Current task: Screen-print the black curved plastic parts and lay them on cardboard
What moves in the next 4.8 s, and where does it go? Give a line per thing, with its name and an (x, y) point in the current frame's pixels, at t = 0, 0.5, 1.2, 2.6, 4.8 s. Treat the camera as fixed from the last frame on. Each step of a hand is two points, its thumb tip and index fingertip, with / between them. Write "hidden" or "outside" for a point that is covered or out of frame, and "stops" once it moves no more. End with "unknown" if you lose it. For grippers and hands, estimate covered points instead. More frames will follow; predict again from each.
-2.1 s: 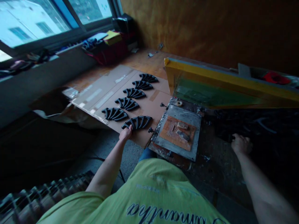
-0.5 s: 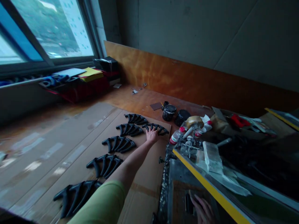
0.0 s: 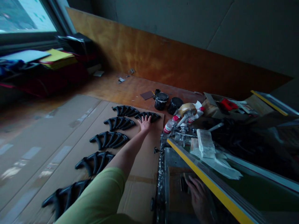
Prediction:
yellow-edged printing screen frame: (234, 174) (234, 174) (222, 198) (204, 204) (237, 166)
ink-stained squeegee: (206, 143) (206, 143) (206, 143) (207, 177) hidden
bunch of black curved plastic parts: (149, 117) (154, 124) stops
black curved plastic part: hidden (183, 184) hidden hidden (139, 171)

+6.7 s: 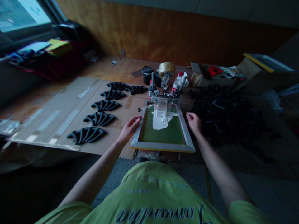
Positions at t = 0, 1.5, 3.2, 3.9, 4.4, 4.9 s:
yellow-edged printing screen frame: (163, 126) (164, 124) (179, 87) (178, 87) (176, 86) (163, 126)
black curved plastic part: hidden hidden (193, 122) (160, 127) (157, 127) hidden
left hand: (140, 119)/(142, 118) (139, 114)/(141, 113) (127, 116)/(126, 121) (134, 80)/(141, 88) (132, 82)/(141, 90) (141, 118)/(142, 116)

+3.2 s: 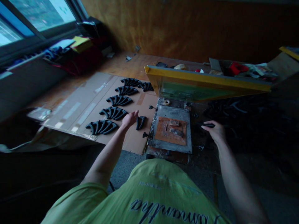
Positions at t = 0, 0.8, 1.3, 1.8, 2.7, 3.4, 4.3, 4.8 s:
yellow-edged printing screen frame: (196, 86) (195, 85) (193, 84) (173, 126) (171, 126) (187, 104) (197, 84) (197, 84)
ink-stained squeegee: (179, 105) (179, 105) (179, 105) (179, 105) (174, 117) (182, 89) stops
black curved plastic part: (208, 125) (171, 126) (168, 126) hidden hidden (173, 127) (127, 124) (132, 122)
black curved plastic part: hidden hidden hidden hidden hidden hidden (195, 129) (173, 126)
left hand: (139, 113)/(138, 117) (152, 77)/(157, 85) (150, 78)/(156, 87) (154, 116)/(154, 114) (155, 124)/(153, 120) (150, 92)/(156, 95) (133, 123)/(132, 128) (143, 101)/(145, 102)
right hand: (201, 125)/(204, 124) (175, 128)/(177, 127) (168, 130)/(167, 123) (198, 113)/(197, 111) (175, 128)/(172, 129) (191, 115)/(192, 116) (197, 131)/(196, 129) (179, 125)/(174, 122)

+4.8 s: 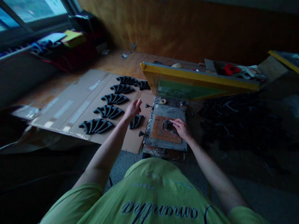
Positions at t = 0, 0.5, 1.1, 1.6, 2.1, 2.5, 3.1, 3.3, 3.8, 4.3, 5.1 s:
yellow-edged printing screen frame: (192, 83) (172, 125) (167, 125) (167, 126) (187, 93) (193, 84) stops
ink-stained squeegee: (178, 88) (178, 88) (169, 116) (169, 114) hidden hidden hidden hidden hidden hidden hidden
black curved plastic part: (170, 124) hidden hidden hidden (170, 125) (166, 122) (138, 119) (133, 121) (129, 123) stops
left hand: (140, 99)/(142, 100) (146, 107)/(151, 110) (152, 123)/(150, 119) (152, 122)/(149, 119) (144, 88)/(152, 90) (165, 123)/(166, 128) (144, 118)/(147, 122) (138, 119)/(142, 123) stops
right hand: (175, 124)/(170, 121) (190, 114)/(188, 113) (173, 130)/(170, 132) (170, 124)/(167, 121) unknown

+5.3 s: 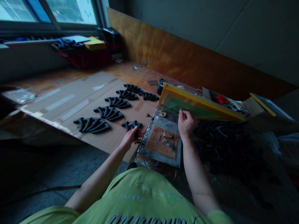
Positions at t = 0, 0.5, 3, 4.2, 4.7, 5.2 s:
black curved plastic part: (136, 128) (138, 126) (156, 133) (154, 139) stops
clear bottle with red cap: hidden hidden hidden (166, 104) (157, 93) (159, 106)
left hand: (138, 126)/(140, 130) (140, 125)/(141, 129) (156, 137)/(153, 139) (163, 107)/(165, 98) (158, 98)/(155, 94) unknown
right hand: (181, 111)/(180, 114) (183, 125)/(182, 126) unknown

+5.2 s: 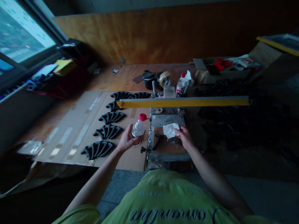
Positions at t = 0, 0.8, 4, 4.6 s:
clear bottle with red cap: (149, 105) (166, 138) hidden hidden
white wiping cloth: (171, 130) (181, 137) (181, 140) (160, 132)
right hand: (174, 129)/(174, 129) (184, 135)/(182, 132) (185, 137)/(185, 135) (163, 134)/(159, 131)

